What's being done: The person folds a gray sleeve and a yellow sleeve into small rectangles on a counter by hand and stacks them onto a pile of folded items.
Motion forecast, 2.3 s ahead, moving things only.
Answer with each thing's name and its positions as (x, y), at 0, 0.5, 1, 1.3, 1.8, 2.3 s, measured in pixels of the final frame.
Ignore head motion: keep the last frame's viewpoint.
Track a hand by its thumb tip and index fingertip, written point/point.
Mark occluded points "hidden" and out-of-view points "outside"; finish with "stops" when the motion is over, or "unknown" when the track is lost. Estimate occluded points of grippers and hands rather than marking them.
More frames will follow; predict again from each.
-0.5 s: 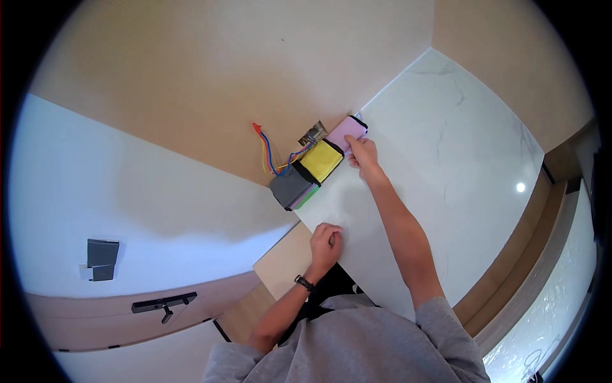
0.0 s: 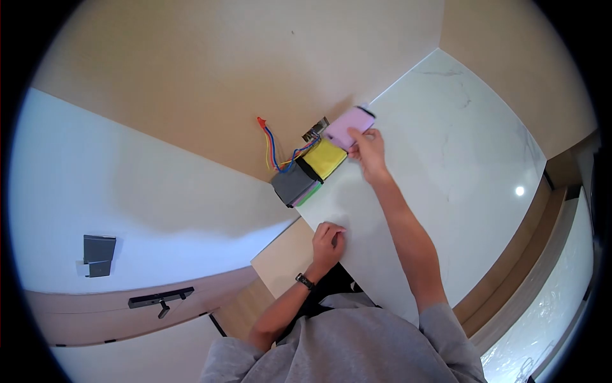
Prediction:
folded pink sleeve with black cuffs: (348, 127) (323, 148) stops
left hand: (339, 233)/(342, 231) (338, 235)/(341, 231) (340, 233)/(343, 229) (327, 188)/(323, 161) (318, 186)/(315, 156) (320, 186)/(319, 156)
right hand: (351, 128)/(363, 132) (320, 151)/(335, 155) (378, 219)/(381, 226) (375, 229)/(378, 233) (372, 232)/(376, 235) (372, 232)/(375, 235)

